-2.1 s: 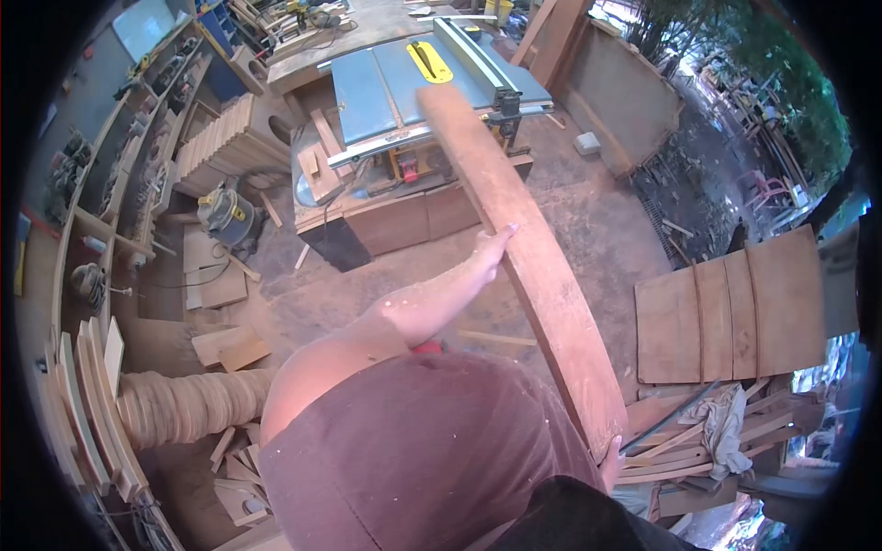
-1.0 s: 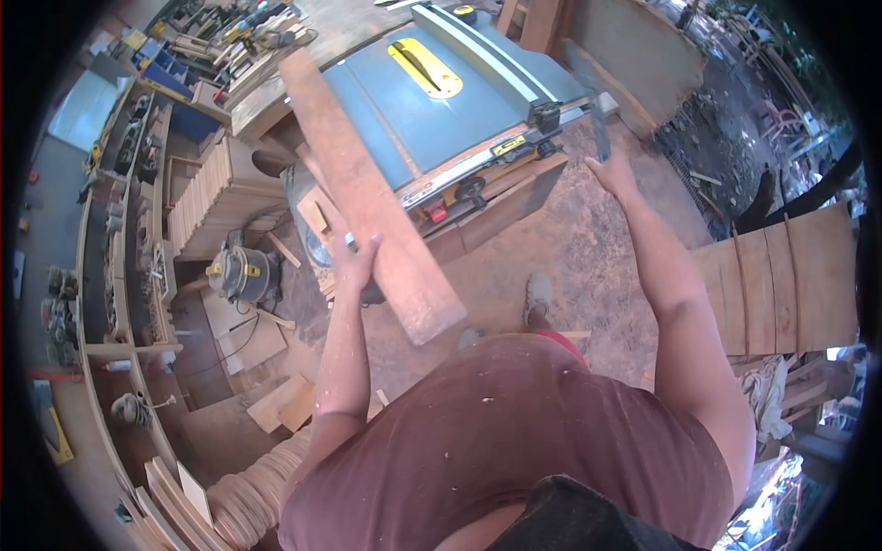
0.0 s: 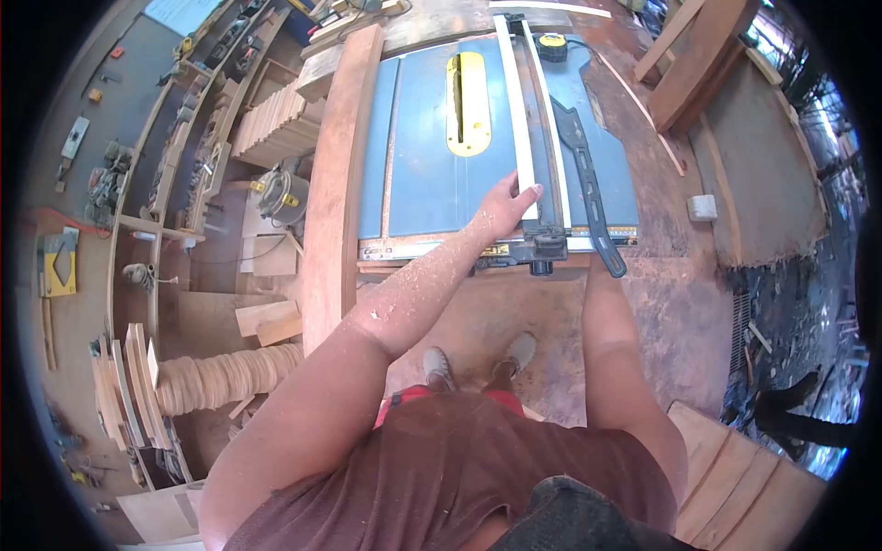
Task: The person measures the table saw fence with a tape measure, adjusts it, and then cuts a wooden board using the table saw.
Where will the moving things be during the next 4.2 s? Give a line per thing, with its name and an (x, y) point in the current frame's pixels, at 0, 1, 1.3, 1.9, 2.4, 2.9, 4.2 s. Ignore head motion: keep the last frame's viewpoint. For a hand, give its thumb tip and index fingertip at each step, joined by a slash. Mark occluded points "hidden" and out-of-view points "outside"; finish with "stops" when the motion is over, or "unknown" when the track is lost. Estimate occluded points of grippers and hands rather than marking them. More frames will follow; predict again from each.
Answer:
long reddish wooden board: (336, 172) (336, 172) (336, 172) (336, 172) (336, 222) stops
black blade height crank wheel: (444, 263) (444, 263) (444, 263) (444, 263) (444, 263) (462, 258) (465, 265)
left hand: (538, 185)/(533, 176) (538, 187)/(526, 175) (538, 186)/(527, 174) (516, 206)/(504, 184) (322, 252)/(304, 226) (337, 227)/(307, 198) (337, 229)/(309, 200)
right hand: (608, 202)/(602, 198) (533, 266)/(536, 258) (610, 226)/(605, 221) (545, 332)/(546, 336) (515, 374)/(519, 376) (451, 253)/(460, 262) (466, 261)/(480, 259)

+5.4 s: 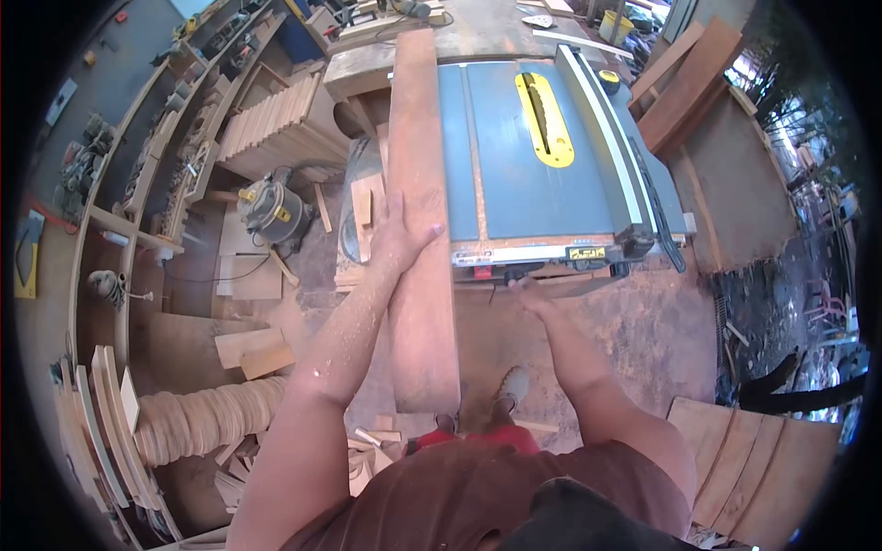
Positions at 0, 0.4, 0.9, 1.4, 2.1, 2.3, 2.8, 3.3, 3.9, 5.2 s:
long reddish wooden board: (419, 200) (423, 210) (516, 304) (605, 441) (617, 358) (612, 356) (610, 358) (611, 373) (548, 312) (390, 172)
left hand: (437, 230)/(392, 189) (425, 219)/(386, 195) (485, 339)/(465, 309) (593, 382)/(561, 336) (472, 252)/(480, 251) (468, 252)/(476, 250) (465, 253)/(477, 253) (600, 347)/(601, 341) (538, 333)/(504, 306) (668, 118)/(663, 105)
right hand: (508, 281)/(518, 280) (486, 403)/(439, 382) (596, 491)/(592, 473) outside outside outside outside outside (595, 504)/(597, 484) (753, 236)/(750, 237)

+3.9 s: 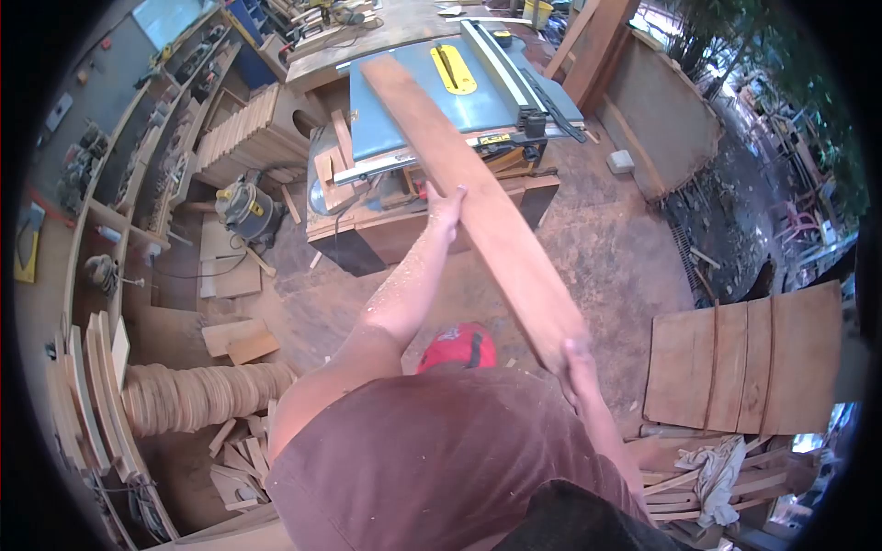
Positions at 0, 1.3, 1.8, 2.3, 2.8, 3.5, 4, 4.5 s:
long reddish wooden board: (482, 204) (343, 127) stops
left hand: (461, 184)/(433, 178) (549, 47)/(544, 39) (507, 18)/(504, 15) (510, 22)/(503, 20) (537, 43)/(530, 42) (646, 131)/(649, 137) (683, 199)/(682, 205) (701, 300)/(700, 311)
right hand: (570, 337)/(568, 327) (675, 139)/(674, 142) (643, 115)/(645, 120) (576, 53)/(577, 56) (553, 39)/(554, 42) (514, 17)/(516, 20) (629, 129)/(624, 135) (626, 204)/(617, 216)

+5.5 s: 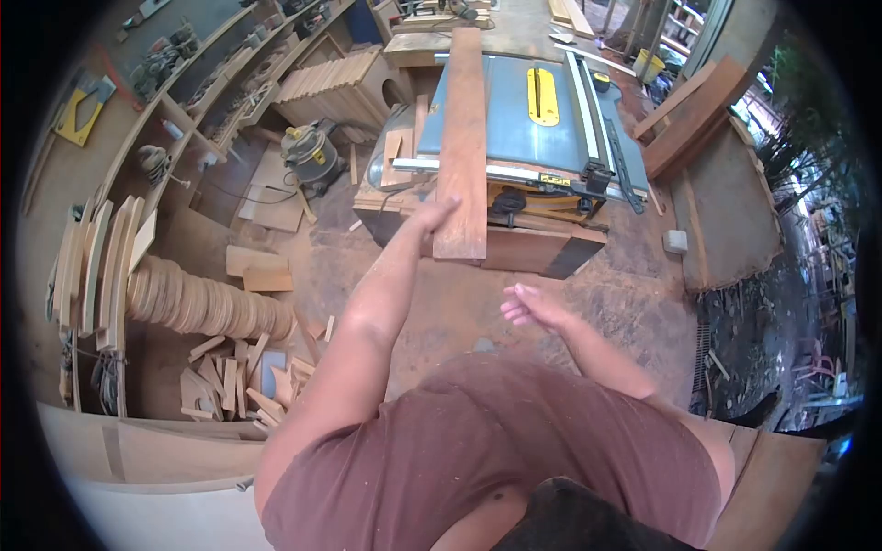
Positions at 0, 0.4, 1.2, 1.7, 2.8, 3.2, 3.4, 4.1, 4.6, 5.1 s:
long reddish wooden board: (464, 131) (504, 175) (567, 305) (578, 279) (567, 267) (565, 263) (564, 257) (570, 253) (571, 240) (572, 225)
left hand: (453, 195)/(443, 185) (496, 304)/(503, 286) (544, 196)/(536, 182) (472, 182)/(478, 185) (556, 175)/(543, 154) (556, 165)/(542, 147) (556, 161)/(542, 146) (555, 150)/(544, 155) stops
right hand: (516, 281)/(504, 288) (554, 317)/(547, 311) (545, 537)/(537, 525) (549, 536)/(540, 523) (541, 511)/(534, 496) (544, 503)/(536, 489) (544, 501)/(535, 489) (559, 465)/(550, 457) (564, 441)/(556, 435) (572, 409)/(561, 402)

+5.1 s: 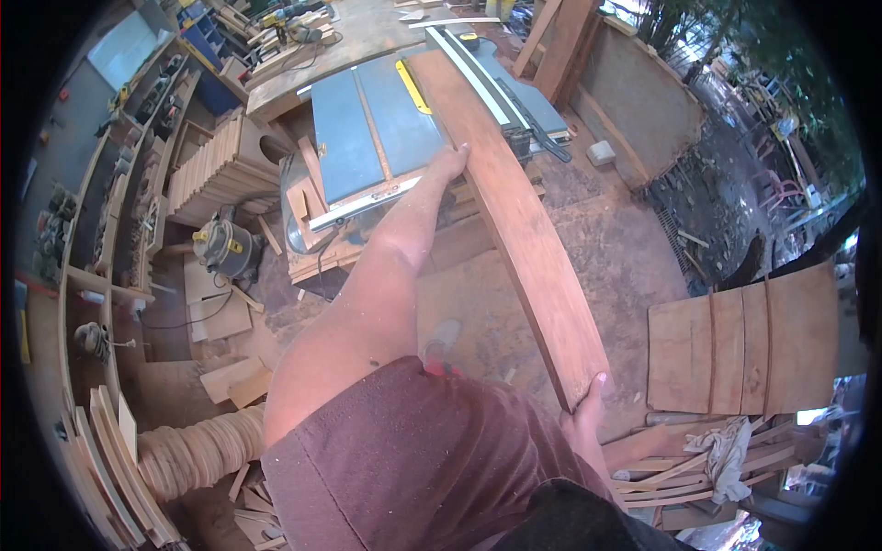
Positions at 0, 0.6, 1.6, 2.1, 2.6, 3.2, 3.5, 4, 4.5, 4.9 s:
long reddish wooden board: (510, 197) (499, 178) (480, 147) (471, 132) (459, 117) (449, 101) (447, 92) (442, 82) stops
left hand: (465, 140)/(455, 147) (468, 142)/(455, 148) (469, 147)/(453, 148) (469, 146)/(452, 147) (470, 147)/(451, 146) (470, 148)/(451, 146) (470, 149)/(451, 146) (473, 151)/(452, 147) (482, 188)/(451, 147) (481, 176)/(455, 145)
right hand: (605, 372)/(589, 368) (593, 338)/(581, 336) (574, 288)/(566, 294) (561, 255)/(554, 262) (548, 228)/(543, 230) (534, 200)/(533, 202) (526, 184)/(526, 189) (510, 156)/(499, 172) (491, 143)/(489, 162) (550, 151)/(562, 131)

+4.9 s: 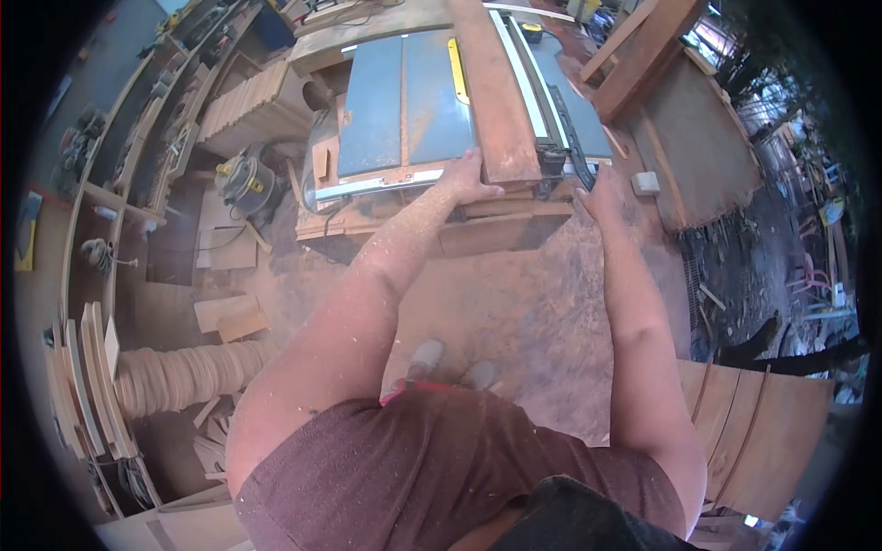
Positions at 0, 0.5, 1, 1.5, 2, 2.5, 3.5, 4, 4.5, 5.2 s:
long reddish wooden board: (489, 76) (483, 69) (467, 71) (445, 72) (488, 78) (471, 74) (474, 56) (474, 35) (475, 16) outside
black push stick: (572, 141) (598, 187) (548, 202) (547, 188) (539, 172) (528, 153) (515, 127) (508, 96) (502, 65) (493, 25)
left hand: (500, 188)/(482, 147) (499, 175)/(477, 154) (498, 166)/(480, 158) (410, 348)/(413, 333) (407, 408)/(394, 394) (395, 450)/(387, 443) (399, 437)/(398, 434) (402, 447)/(400, 446) (449, 345)/(444, 345) (397, 215)/(415, 206)
right hand: (583, 179)/(603, 161) (600, 269)/(600, 261) (584, 269)/(579, 227) (583, 251)/(574, 206) (552, 225)/(550, 194) (536, 208)/(539, 179) (527, 171)/(526, 154) (526, 133)/(514, 103) (517, 92)/(508, 70) (517, 38)/(507, 26)

